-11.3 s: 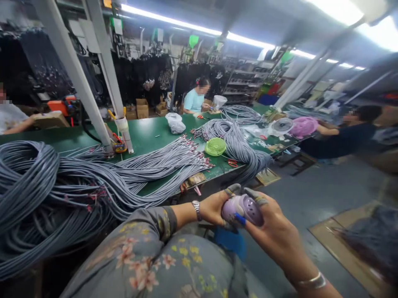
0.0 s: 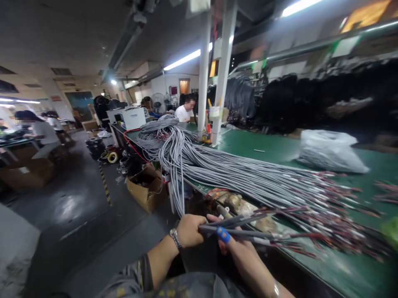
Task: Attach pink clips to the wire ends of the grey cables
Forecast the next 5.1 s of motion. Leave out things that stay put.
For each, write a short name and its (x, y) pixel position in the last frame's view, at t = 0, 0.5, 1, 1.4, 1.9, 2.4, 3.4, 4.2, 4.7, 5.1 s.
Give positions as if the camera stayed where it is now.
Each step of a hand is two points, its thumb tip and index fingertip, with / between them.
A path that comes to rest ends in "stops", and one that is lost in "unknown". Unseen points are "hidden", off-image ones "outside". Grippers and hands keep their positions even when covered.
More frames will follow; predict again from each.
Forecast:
small bunch of grey cables: (215, 226) (205, 238) (205, 237) (206, 239) (216, 254) (197, 229) (200, 237) (201, 237) (200, 232) (198, 232)
left hand: (205, 235)/(205, 233) (197, 246)/(203, 235) (200, 247)/(205, 236) (198, 245)/(203, 235) (215, 271)/(218, 259) (208, 242)/(203, 251) unknown
right hand: (215, 226)/(208, 218) (217, 236)/(209, 231) (216, 236)/(210, 231) (219, 241)/(212, 226) (216, 261)/(209, 247) (204, 226)/(203, 234) (196, 237)/(198, 245) (212, 239)/(211, 241) (214, 233)/(214, 240) (217, 235)/(216, 241)

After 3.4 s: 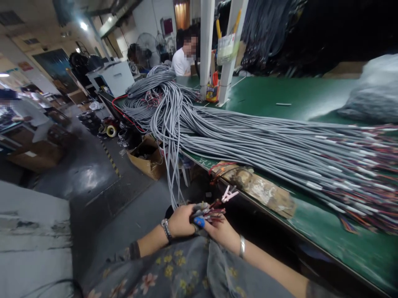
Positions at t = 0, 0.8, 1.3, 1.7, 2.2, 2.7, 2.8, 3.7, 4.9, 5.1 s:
small bunch of grey cables: (199, 213) (200, 210) (199, 208) (197, 208) (199, 209) (204, 214) (203, 212) (195, 208) (206, 194) (205, 195)
right hand: (195, 215)/(197, 218) (212, 215)/(211, 213) (214, 212)/(214, 213) (217, 213)/(216, 214) (213, 211)/(216, 215) (212, 211)/(215, 213) (212, 209)/(215, 212) (215, 211)/(217, 217) unknown

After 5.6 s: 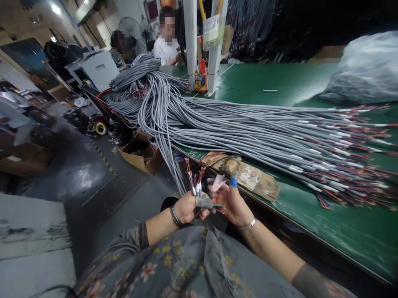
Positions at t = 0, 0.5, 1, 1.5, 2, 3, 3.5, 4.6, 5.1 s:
small bunch of grey cables: (196, 191) (193, 191) (194, 192) (191, 195) (193, 192) (188, 197) (193, 191) (181, 184) (187, 192)
left hand: (215, 203)/(207, 206) (215, 197)/(208, 201) (216, 197)/(209, 203) (213, 200)/(206, 208) (215, 195)/(208, 202) (209, 199)/(203, 207) (213, 193)/(207, 202) (199, 190)/(195, 194) (207, 194)/(203, 200)
right hand: (232, 178)/(213, 184) (222, 180)/(216, 187) (224, 177)/(211, 182) (227, 177)/(214, 185) (223, 178)/(214, 184) (228, 184)/(212, 190) (223, 179)/(215, 185) outside unknown

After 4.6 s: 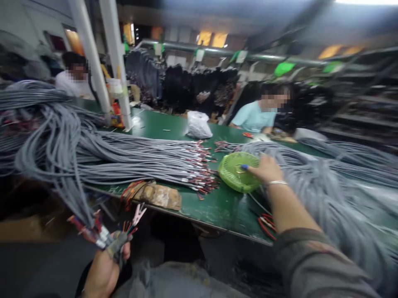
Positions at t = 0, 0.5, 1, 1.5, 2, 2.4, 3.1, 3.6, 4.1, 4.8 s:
small bunch of grey cables: (103, 238) (111, 246) (113, 253) (111, 244) (115, 240) (117, 242) (113, 255) (120, 256) (117, 252) (117, 255)
left hand: (127, 235)/(124, 242) (134, 235)/(132, 245) (137, 242)/(134, 253) (135, 235)/(132, 246) (138, 230)/(136, 244) (139, 233)/(137, 246) (135, 243)/(135, 260) (142, 250)/(138, 267) (140, 241)/(136, 256) (137, 241)/(137, 258)

